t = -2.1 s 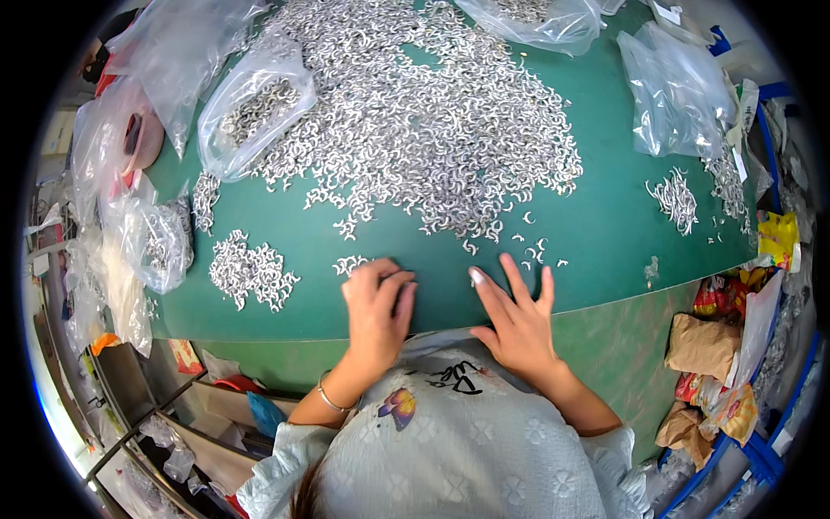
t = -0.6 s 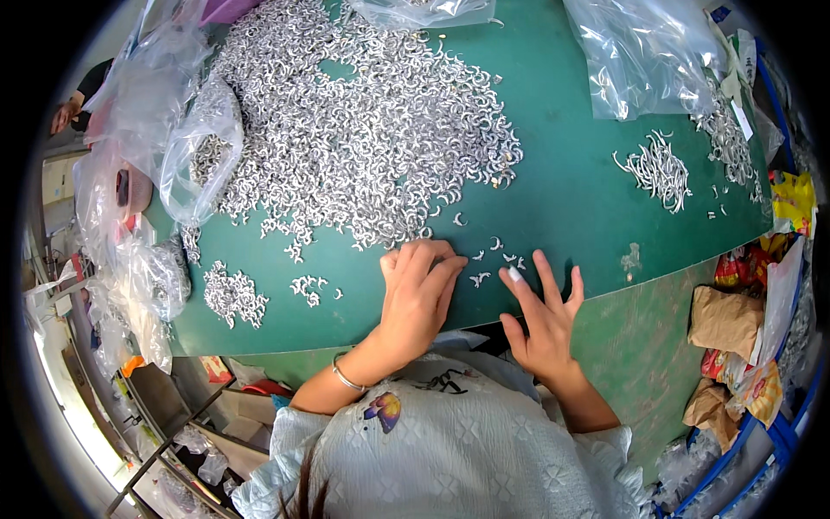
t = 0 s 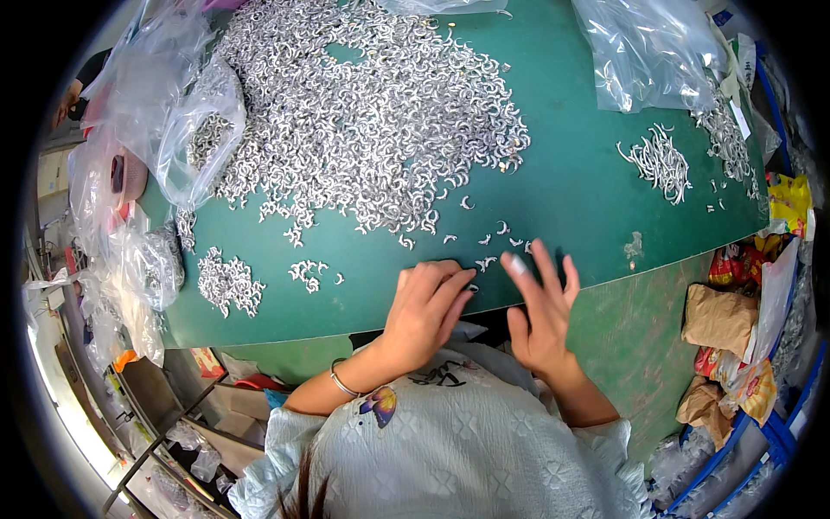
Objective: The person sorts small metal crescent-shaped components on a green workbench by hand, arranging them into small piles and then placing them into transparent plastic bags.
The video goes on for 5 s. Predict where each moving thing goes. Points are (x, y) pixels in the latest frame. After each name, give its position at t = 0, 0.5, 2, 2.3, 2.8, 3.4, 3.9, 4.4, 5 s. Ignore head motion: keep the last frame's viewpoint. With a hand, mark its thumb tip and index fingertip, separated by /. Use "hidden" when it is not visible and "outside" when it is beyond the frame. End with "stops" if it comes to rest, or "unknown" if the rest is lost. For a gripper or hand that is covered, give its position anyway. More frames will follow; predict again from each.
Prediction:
small bunch of silver metal crescents: (520, 244) hidden (530, 245) (532, 239) (566, 213) stops
few silver metal crescents: hidden hidden hidden hidden hidden hidden (395, 275) (389, 272) (354, 273)
left hand: (464, 297)/(474, 276) (451, 296)/(464, 283) (426, 296)/(433, 278) (410, 293)/(417, 273) (356, 282)/(352, 261) (394, 285)/(393, 263) (385, 288)/(382, 269) (382, 290)/(371, 268) (390, 310)/(391, 288)
right hand: (488, 313)/(500, 266) (502, 276)/(514, 229) (492, 298)/(496, 237) (496, 307)/(496, 247) (428, 307)/(428, 240) (441, 281)/(429, 230) (445, 313)/(439, 258) (435, 333)/(426, 266) (422, 335)/(409, 268)

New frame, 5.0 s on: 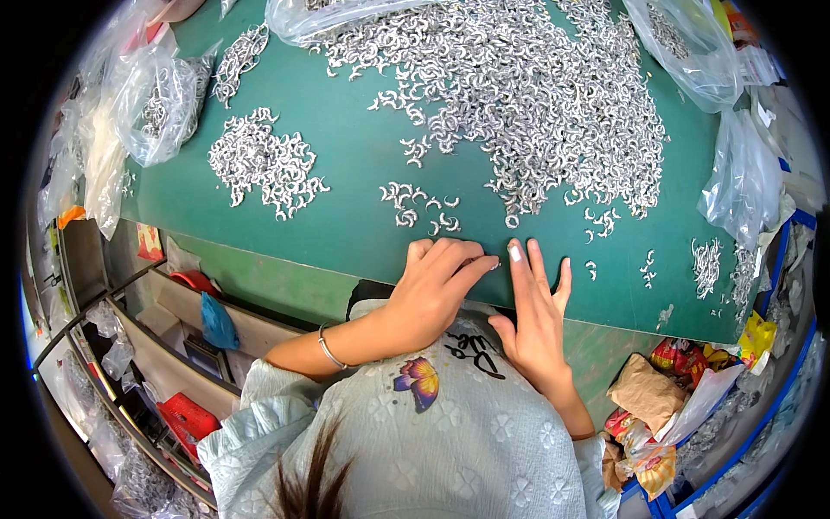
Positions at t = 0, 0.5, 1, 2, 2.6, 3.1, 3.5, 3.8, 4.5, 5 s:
silver metal crescent: (591, 270) (591, 270) (612, 259) (632, 266) stops
small cluster of silver metal crescents: hidden hidden hidden (553, 262) (573, 260) (563, 267) (560, 267) (565, 269) (553, 287) (531, 275)
left hand: (465, 278)/(487, 259) (439, 255)/(466, 230) (442, 244)/(456, 219) (500, 275)/(541, 242) (498, 283)/(535, 258) (518, 276)/(523, 272) (518, 268)/(518, 266) (519, 271)/(522, 270) (516, 277)/(531, 270) (522, 300)/(544, 277)
right hand: (481, 315)/(513, 248) (455, 323)/(469, 257) (542, 299)/(602, 262) (531, 310)/(574, 258) (539, 322)/(589, 269) (556, 282)/(582, 258) (555, 272)/(576, 254) (556, 274)/(575, 261) (553, 300)/(560, 286) (561, 282)/(579, 268)

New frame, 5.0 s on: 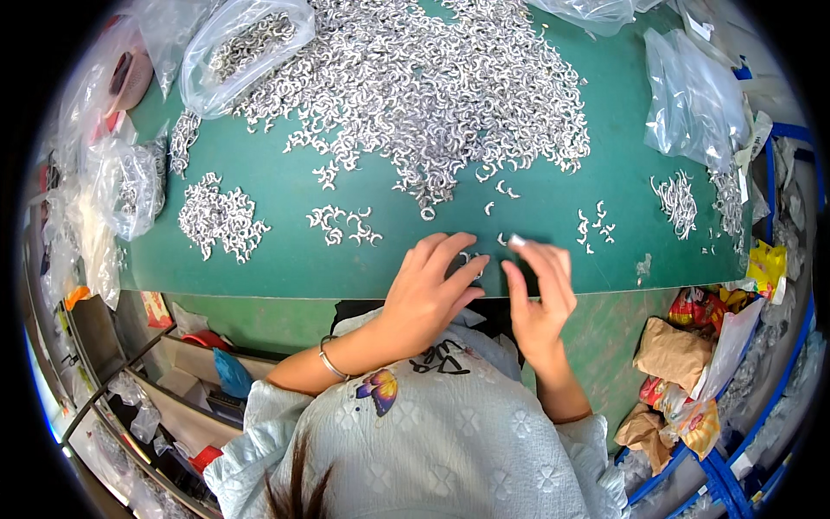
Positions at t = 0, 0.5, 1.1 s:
small cluster of silver metal crescents: (473, 262) (380, 247) (361, 232)
left hand: (473, 289)/(484, 260) (391, 266)/(394, 252) (388, 246)/(392, 226)
right hand: (507, 261)/(517, 242) (526, 231)/(530, 215) (537, 212)/(543, 191)

